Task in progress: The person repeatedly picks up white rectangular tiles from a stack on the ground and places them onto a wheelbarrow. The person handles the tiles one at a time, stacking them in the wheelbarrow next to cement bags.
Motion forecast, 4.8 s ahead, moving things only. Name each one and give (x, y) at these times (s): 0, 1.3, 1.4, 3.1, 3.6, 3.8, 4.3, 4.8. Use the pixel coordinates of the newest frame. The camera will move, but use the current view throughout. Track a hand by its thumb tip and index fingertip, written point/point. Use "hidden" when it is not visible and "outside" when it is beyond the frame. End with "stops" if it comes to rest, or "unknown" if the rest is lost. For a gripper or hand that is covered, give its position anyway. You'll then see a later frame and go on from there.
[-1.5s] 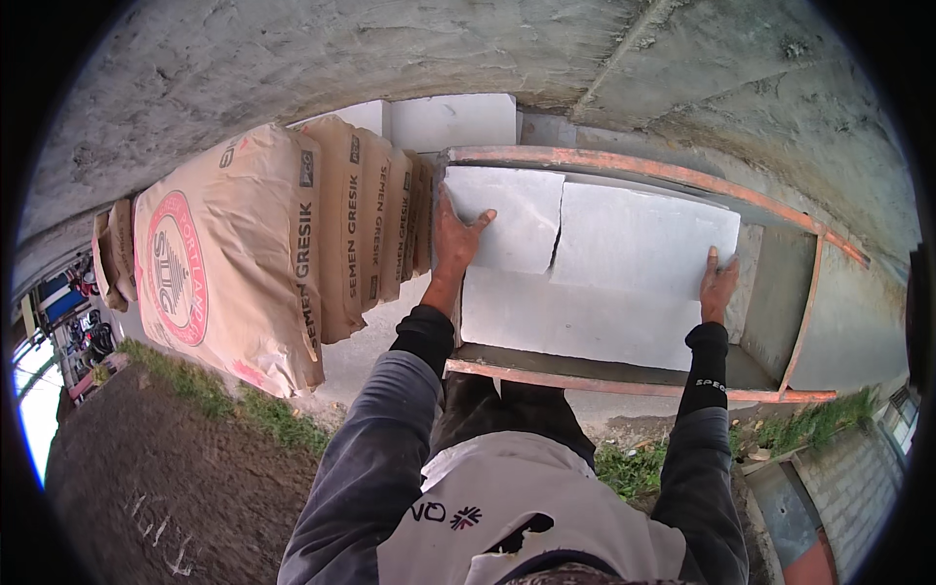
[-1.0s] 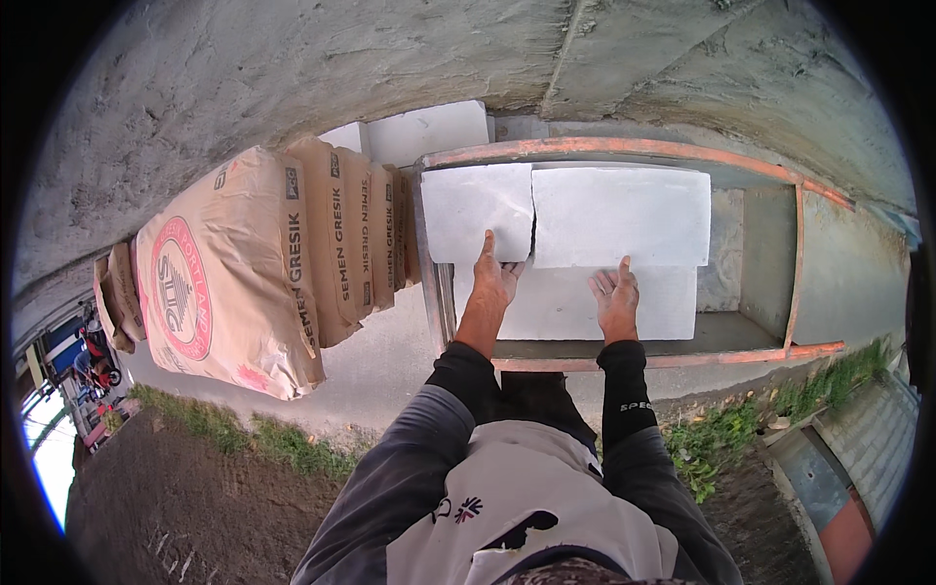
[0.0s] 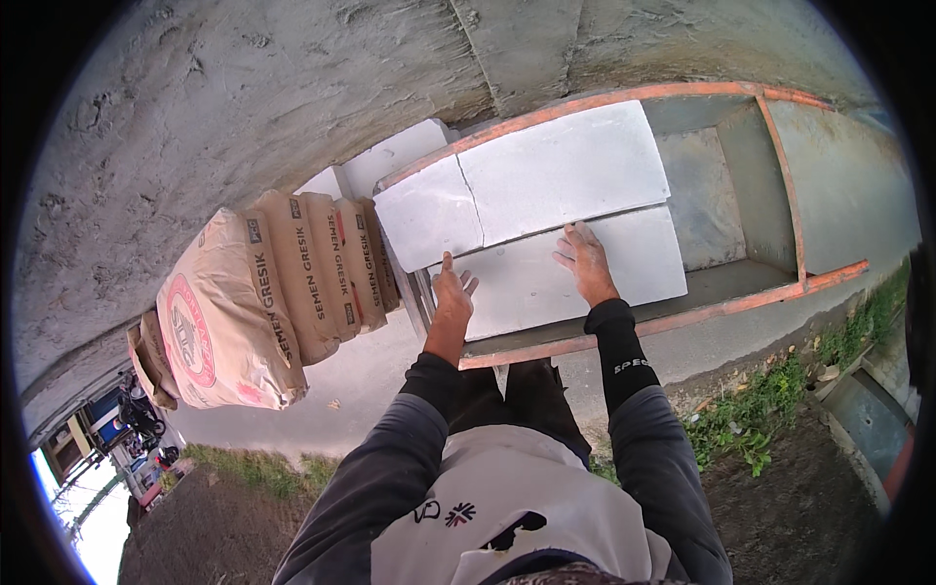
left hand: (445, 253)/(444, 267) (340, 468)/(346, 457) (340, 469)/(345, 457) (142, 499)/(136, 492) (117, 457)/(115, 454) (112, 457)/(111, 458) (179, 362)/(185, 359) (240, 381)/(244, 379)
right hand: (571, 228)/(574, 226) (311, 407)/(324, 400) (293, 424)/(305, 416) (274, 348)/(282, 345) (256, 355)/(263, 356) (298, 386)/(306, 390) (269, 408)/(278, 409) (262, 354)/(271, 356)

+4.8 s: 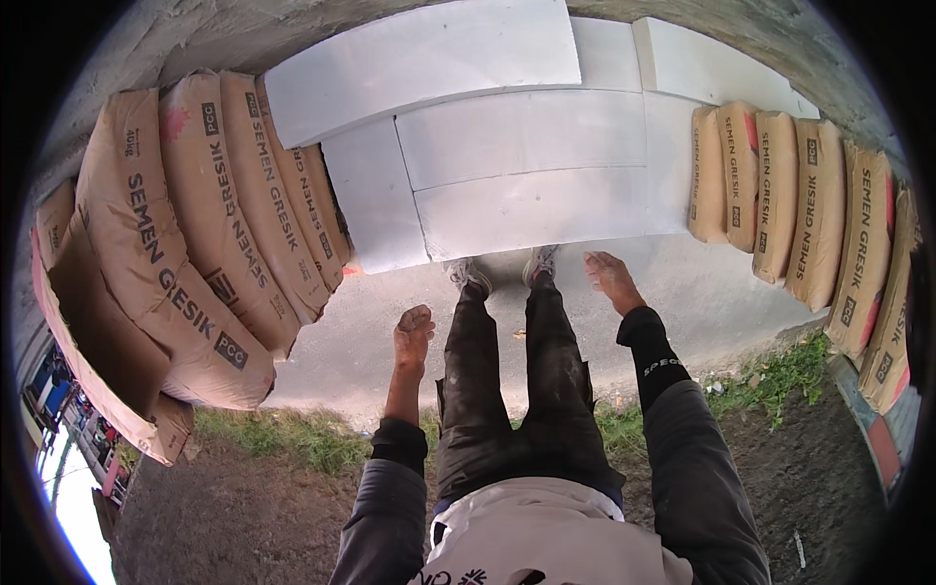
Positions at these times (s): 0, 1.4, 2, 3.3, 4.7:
white rectangular block: (427, 61) (441, 151) (565, 319) (832, 403) (861, 281)
left hand: (427, 315)/(428, 309) (350, 146)/(366, 143) (521, 267)/(514, 264) (851, 377)/(839, 367) (842, 296)/(825, 289)
right hand: (586, 257)/(585, 262) (550, 209)/(565, 203) (628, 440)/(601, 432) (799, 476)/(786, 469) (886, 301)/(879, 300)

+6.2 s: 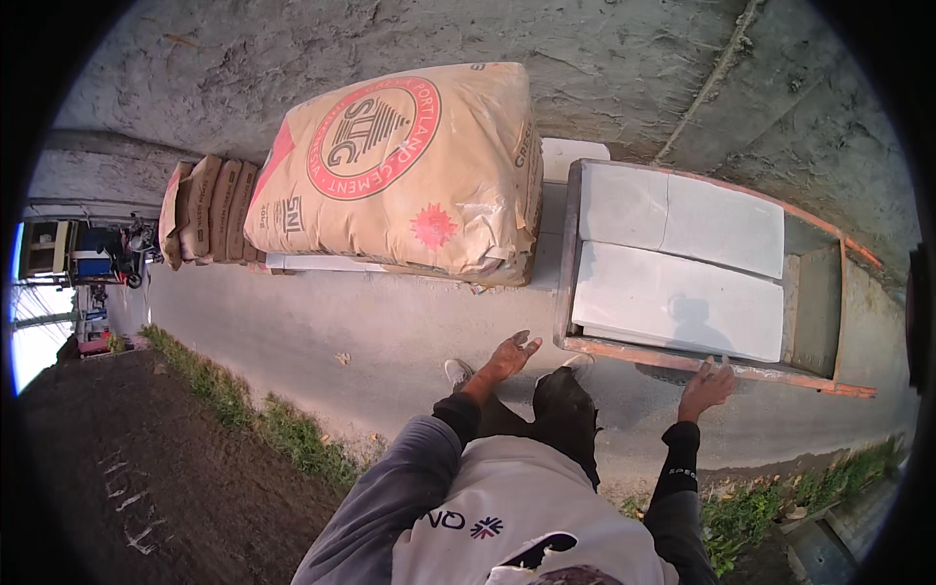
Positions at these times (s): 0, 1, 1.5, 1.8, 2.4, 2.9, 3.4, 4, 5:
white rectangular block: hidden (298, 185) (298, 185) (298, 185) (298, 185) (300, 188) (293, 203) (300, 221) (286, 244)
left hand: (537, 341)/(523, 333) (315, 386)/(320, 384) (300, 382)/(306, 385) (269, 331)/(275, 332) (269, 312)/(273, 315) (278, 305)/(284, 310) (295, 271)/(303, 276) (298, 242)/(302, 261) (277, 282)/(286, 300)
right hand: (708, 360)/(725, 359) (320, 321)/(327, 322) (297, 285)/(307, 282) (352, 258)/(361, 259) (319, 249)/(328, 254) (345, 185)/(350, 176) (327, 217)/(343, 211) (314, 234)/(327, 232) (292, 270)/(311, 264)

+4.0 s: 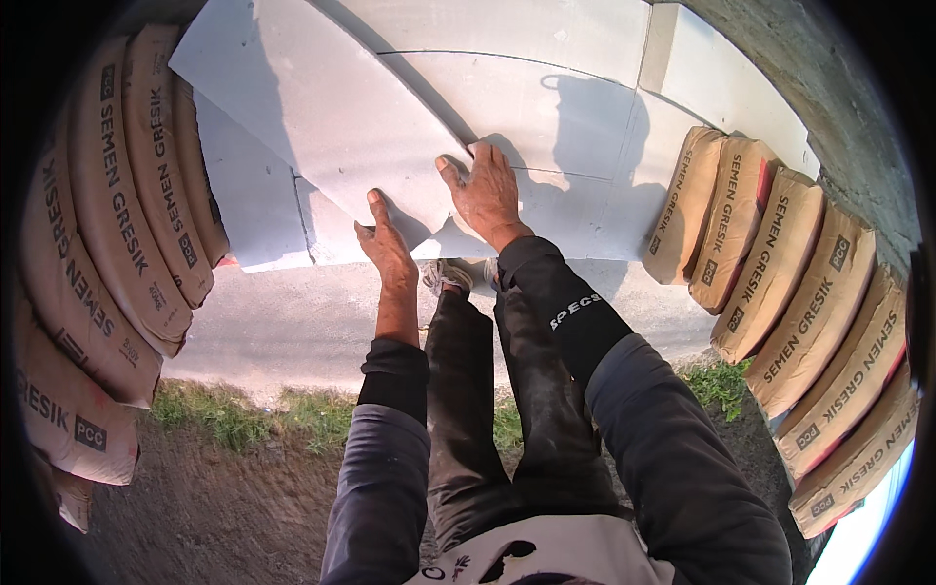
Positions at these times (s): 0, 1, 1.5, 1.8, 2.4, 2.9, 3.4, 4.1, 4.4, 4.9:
white rectangular block: (329, 114) (395, 244) (399, 399) (402, 403) (605, 493) (712, 512) (807, 486) (855, 420) (858, 397) (860, 374)
left hand: (376, 192)/(359, 218) (437, 368)/(420, 358) (347, 490)/(360, 450) (345, 500)/(349, 453) (584, 502)/(565, 472) (709, 502)/(707, 482) (800, 482)/(807, 461) (854, 416)/(856, 395) (864, 391)/(863, 372) (869, 363)/(865, 351)
right hand: (439, 165)/(472, 151) (527, 350)/(542, 300) (441, 433)/(423, 369) (458, 378)/(433, 343) (585, 491)/(611, 474) (694, 511)/(693, 498) (784, 478)/(784, 466) (841, 410)/(841, 396) (846, 388)/(844, 375) (841, 369)/(846, 365)

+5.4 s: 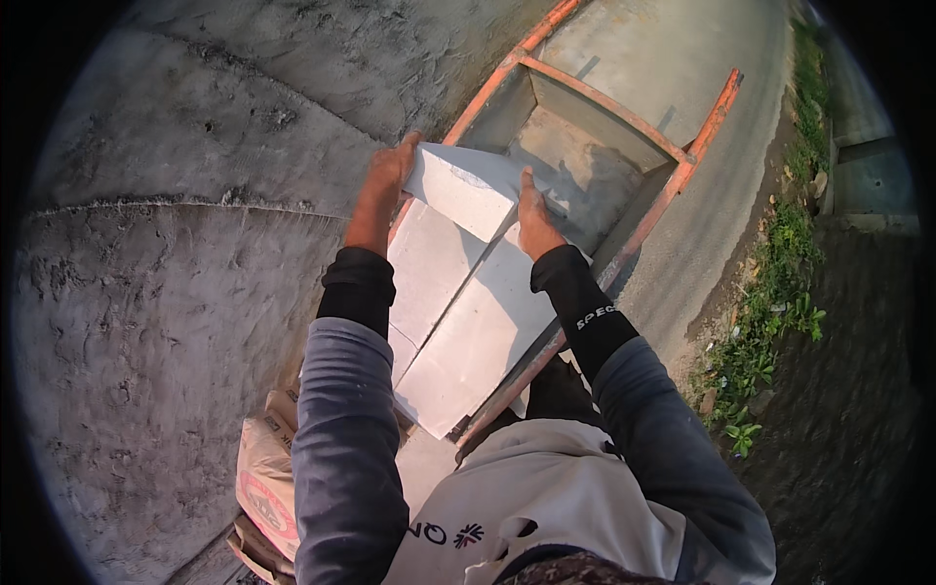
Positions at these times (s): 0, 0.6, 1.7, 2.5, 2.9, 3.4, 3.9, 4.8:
left hand: (421, 132)/(415, 158) (400, 290)/(403, 289) (470, 550)/(479, 546) (440, 561)/(448, 554) (410, 567)/(420, 561) (372, 562)/(384, 557) (367, 549)/(379, 544) (343, 539)/(358, 534)
right hand: (538, 177)/(531, 197) (590, 201)/(578, 206) (422, 503)/(427, 495) (388, 488)/(392, 478) (383, 487)/(390, 485) (375, 516)/(385, 508) (378, 516)/(385, 511) (329, 514)/(332, 505)

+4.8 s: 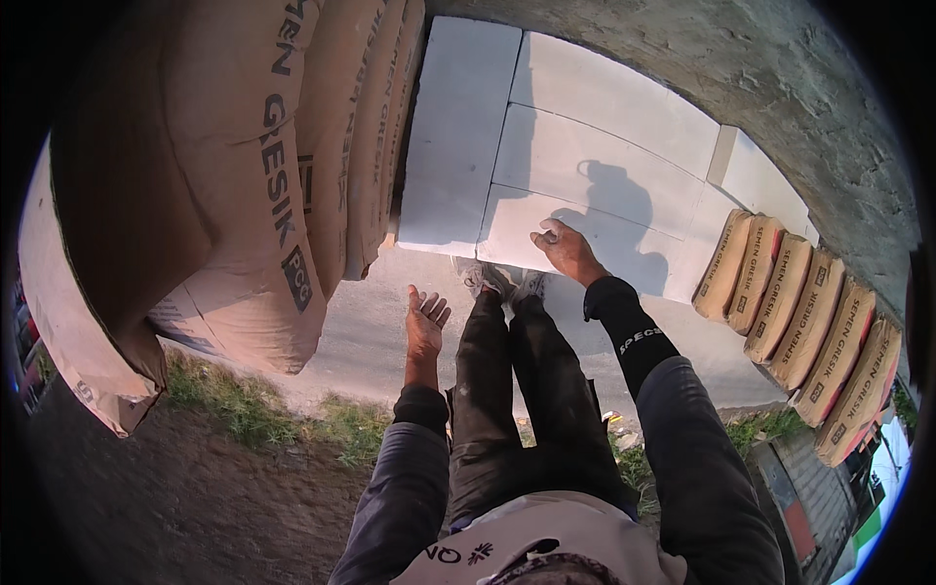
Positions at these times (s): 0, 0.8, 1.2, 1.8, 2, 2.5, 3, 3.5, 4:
white rectangular block: (456, 132) (456, 144) (453, 155) (445, 198) (444, 232) (471, 236) (489, 345) (636, 462) (678, 510)
left hand: (409, 288)/(424, 295) (398, 250)/(425, 232) (396, 259)/(419, 242) (389, 334)/(404, 321) (387, 373)/(398, 357) (357, 338)/(382, 319) (365, 408)/(375, 371) (551, 425)/(532, 396) (684, 474)/(668, 463)
right hand: (532, 238)/(544, 228) (478, 35)/(502, 22) (471, 48)/(494, 42) (462, 110)/(480, 86) (473, 178)/(496, 152) (496, 244)/(470, 235) (486, 310)/(462, 299) (585, 457)/(616, 430) (659, 511)/(655, 491)

